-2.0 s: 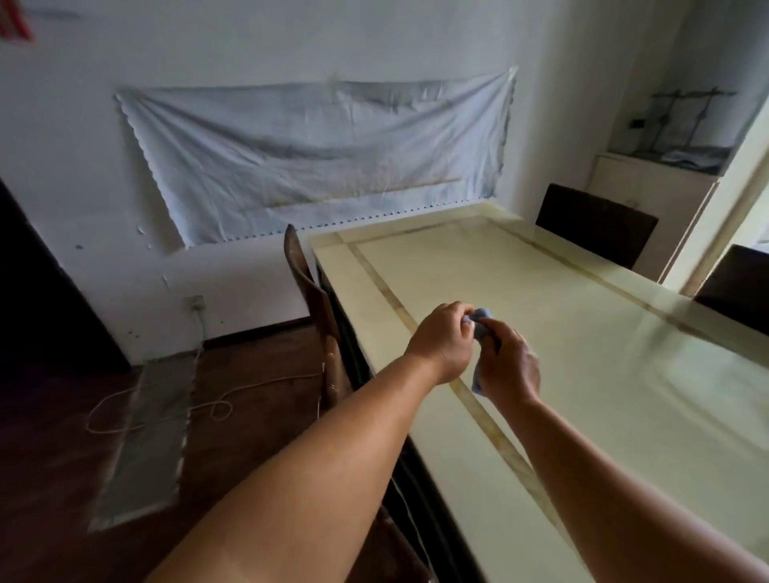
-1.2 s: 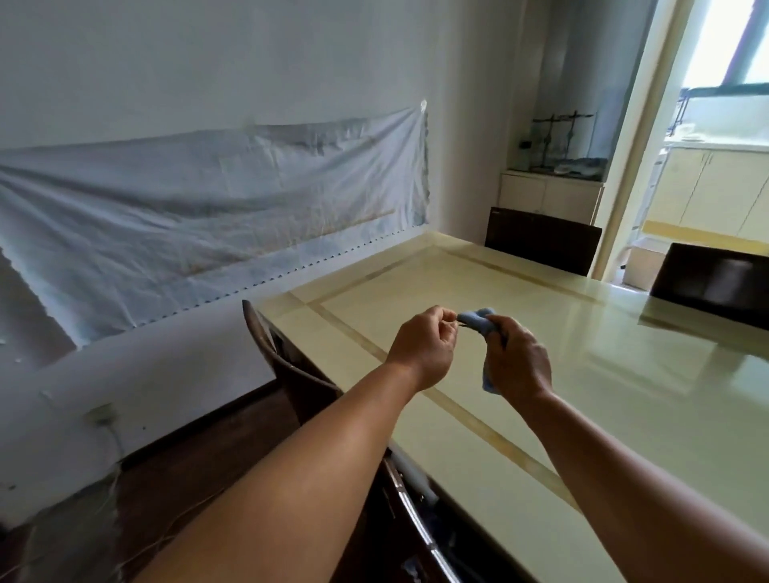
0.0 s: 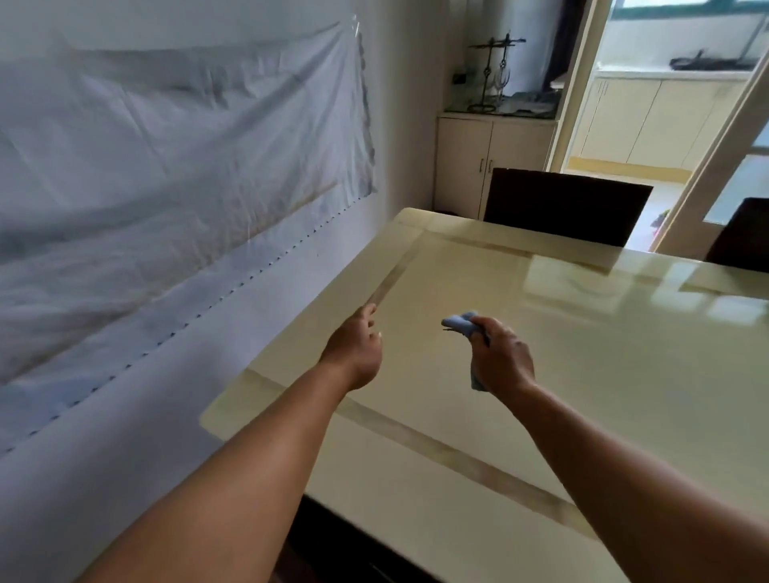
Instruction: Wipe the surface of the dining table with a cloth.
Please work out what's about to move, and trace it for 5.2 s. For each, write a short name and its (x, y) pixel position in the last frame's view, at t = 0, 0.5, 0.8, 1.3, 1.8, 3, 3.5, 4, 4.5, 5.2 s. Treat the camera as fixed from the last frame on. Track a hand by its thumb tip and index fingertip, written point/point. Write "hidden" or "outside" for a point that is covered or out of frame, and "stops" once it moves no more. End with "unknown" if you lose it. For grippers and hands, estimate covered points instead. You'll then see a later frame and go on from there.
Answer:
blue cloth: (466, 328) (430, 312) (423, 333) (517, 280) (416, 284) (440, 248) (524, 255) (491, 287) (445, 297) (497, 352)
left hand: (377, 328)/(372, 300) (383, 322)/(379, 299) (392, 329)/(390, 307) (411, 304)/(409, 281) (407, 296)/(404, 283) (424, 275)/(429, 264) (428, 275)/(430, 262) (430, 277)/(430, 276) (424, 297)/(424, 285) (419, 333)/(422, 320)
right hand: (475, 329)/(465, 315) (433, 316)/(433, 302) (399, 348)/(397, 330) (502, 286)/(504, 274) (398, 291)/(400, 279) (426, 249)/(429, 239) (509, 256)/(516, 248) (479, 290)/(482, 276) (426, 304)/(425, 288) (482, 358)/(488, 337)

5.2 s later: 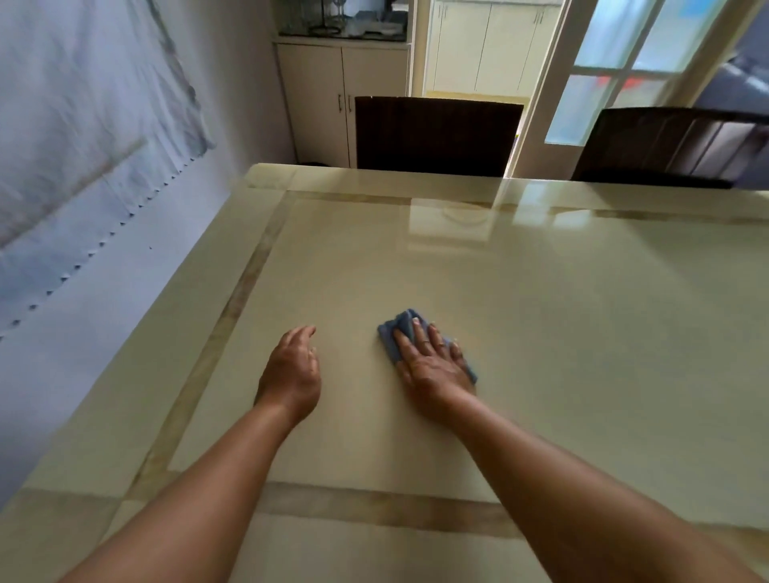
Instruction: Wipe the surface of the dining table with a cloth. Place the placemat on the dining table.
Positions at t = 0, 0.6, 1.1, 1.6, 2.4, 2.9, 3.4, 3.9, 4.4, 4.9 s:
blue cloth: (415, 339) (434, 358) (377, 439) (275, 299) (297, 412) (236, 573) (429, 470) outside hidden hidden
left hand: (308, 345)/(309, 324) (306, 387)/(311, 366) (265, 405)/(281, 380) (214, 382)/(215, 352) (242, 403)/(251, 379) (230, 483)/(244, 455) (421, 494)/(410, 388) outside unknown
right hand: (399, 352)/(399, 321) (421, 376)/(418, 344) (357, 469)/(349, 418) (262, 313)/(258, 294) (282, 448)/(268, 407) (259, 579)/(200, 569) (453, 521)/(444, 451) outside unknown

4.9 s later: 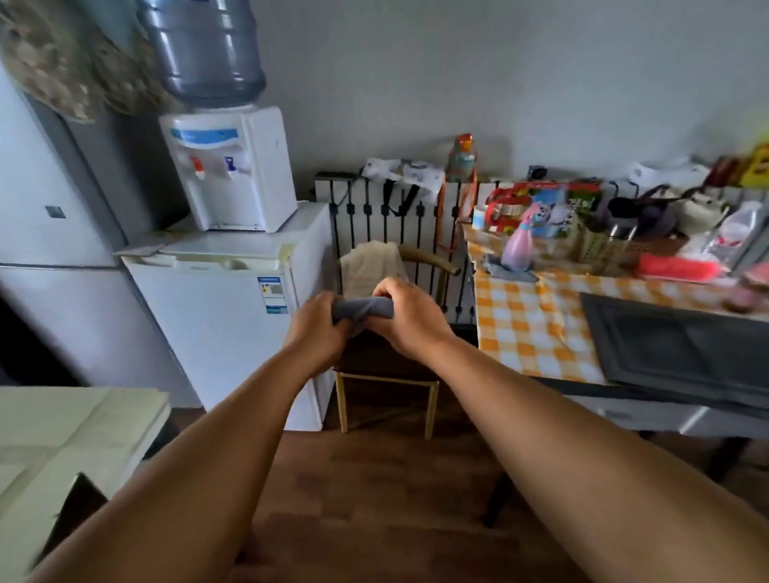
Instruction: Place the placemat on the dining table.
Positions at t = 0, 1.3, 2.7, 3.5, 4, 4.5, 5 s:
blue cloth: (362, 309) (528, 322) (500, 317) stops
gray woven placemat: (685, 349) (685, 349) (709, 355) (719, 344) (689, 306) (636, 325) (628, 341)
left hand: (353, 317)/(344, 303) (516, 310)/(515, 311) (613, 329)/(586, 323) (621, 312)/(599, 298) (619, 279)/(599, 275) (572, 290)/(558, 286) (551, 299)/(535, 286)
right hand: (359, 317)/(371, 299) (535, 322)/(533, 311) outside outside (750, 281)/(747, 270) (687, 300)/(681, 293) (685, 339)/(686, 332)

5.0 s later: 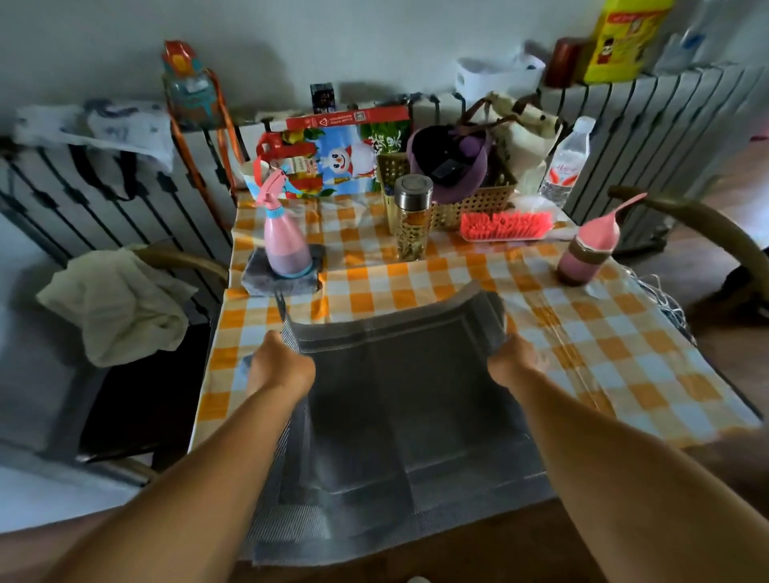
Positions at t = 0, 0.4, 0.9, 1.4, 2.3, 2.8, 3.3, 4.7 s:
gray woven placemat: (402, 415) (406, 405) (190, 469) hidden hidden hidden hidden hidden
left hand: (290, 361)/(273, 334) (298, 358)/(282, 333) (101, 356)/(90, 337) unknown
right hand: (498, 362)/(503, 344) (489, 352)/(501, 338) (320, 306)/(335, 282) outside unknown

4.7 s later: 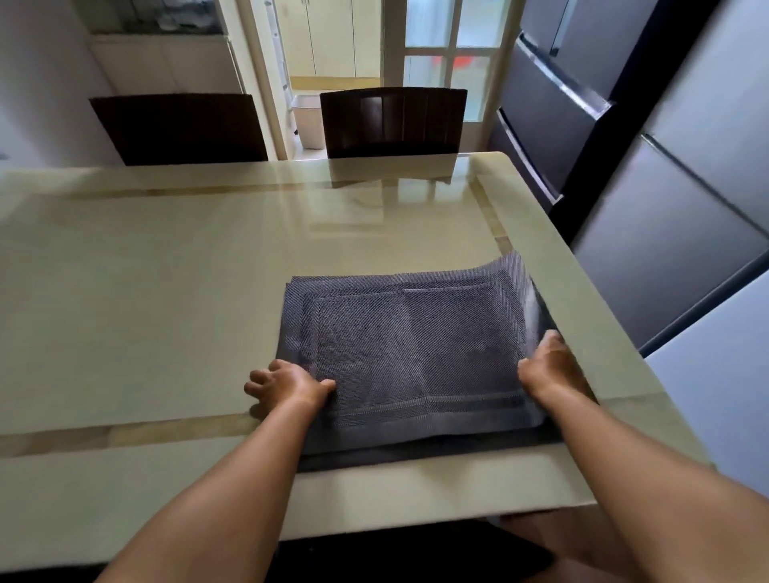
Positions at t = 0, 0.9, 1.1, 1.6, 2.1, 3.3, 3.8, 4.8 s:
gray woven placemat: (411, 351) (401, 263) (398, 235) (388, 228) (394, 219) (397, 212) stops
gray woven placemat: hidden (411, 354) (411, 354) (411, 354) (411, 354) (410, 370) (415, 363) (271, 319)
left hand: (335, 380)/(273, 372) (322, 263)/(303, 241) (321, 226)/(303, 206) (349, 236)/(343, 222) (377, 235)/(370, 219) (336, 397)/(288, 379) (326, 397)/(281, 383) (109, 340)/(106, 311)
right hand: (529, 360)/(545, 344) (488, 244)/(497, 234) (478, 222)/(489, 213) (457, 219)/(476, 191) (421, 228)/(429, 213) (523, 378)/(558, 362) (530, 380)/(571, 365) (366, 290)/(367, 293)

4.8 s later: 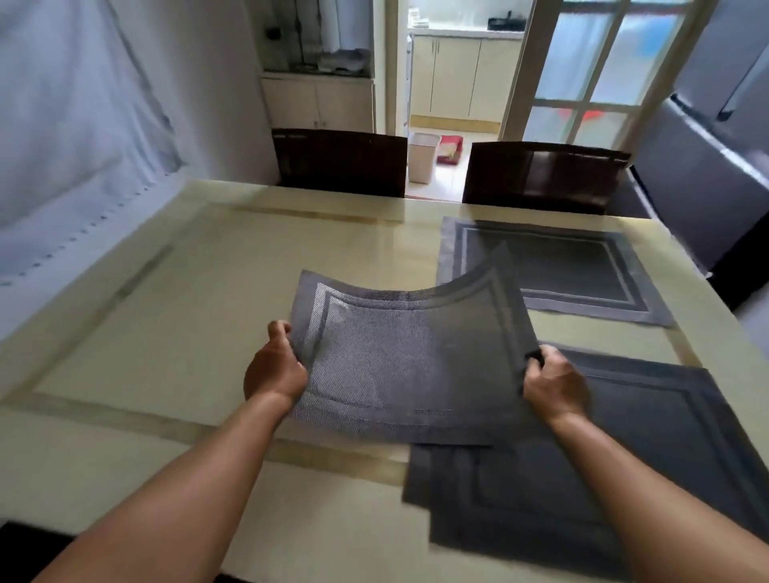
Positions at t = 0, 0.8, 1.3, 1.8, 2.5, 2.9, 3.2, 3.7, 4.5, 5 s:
gray woven placemat: (411, 361) (289, 310) (298, 263) (300, 241) stops
gray woven placemat: (601, 463) (601, 463) (601, 463) (601, 463) (601, 463) (601, 463) (557, 473) (549, 467) (340, 398) (276, 408)
left hand: (286, 356)/(286, 328) (240, 337)/(243, 314) (254, 279)/(254, 262) (265, 255)/(263, 240) (297, 289)/(298, 275) (427, 361)/(410, 346) (483, 424)/(441, 398) (491, 418)/(469, 412) (215, 344)/(211, 340) (116, 354)/(91, 319)
right hand: (531, 359)/(528, 360) (339, 334)/(339, 313) (310, 291)/(324, 270) (316, 266)/(328, 247) (309, 273)/(316, 269) (426, 320)/(430, 314) (539, 428)/(562, 393) (559, 432)/(575, 398) (352, 413)/(356, 370) (227, 409)/(236, 365)

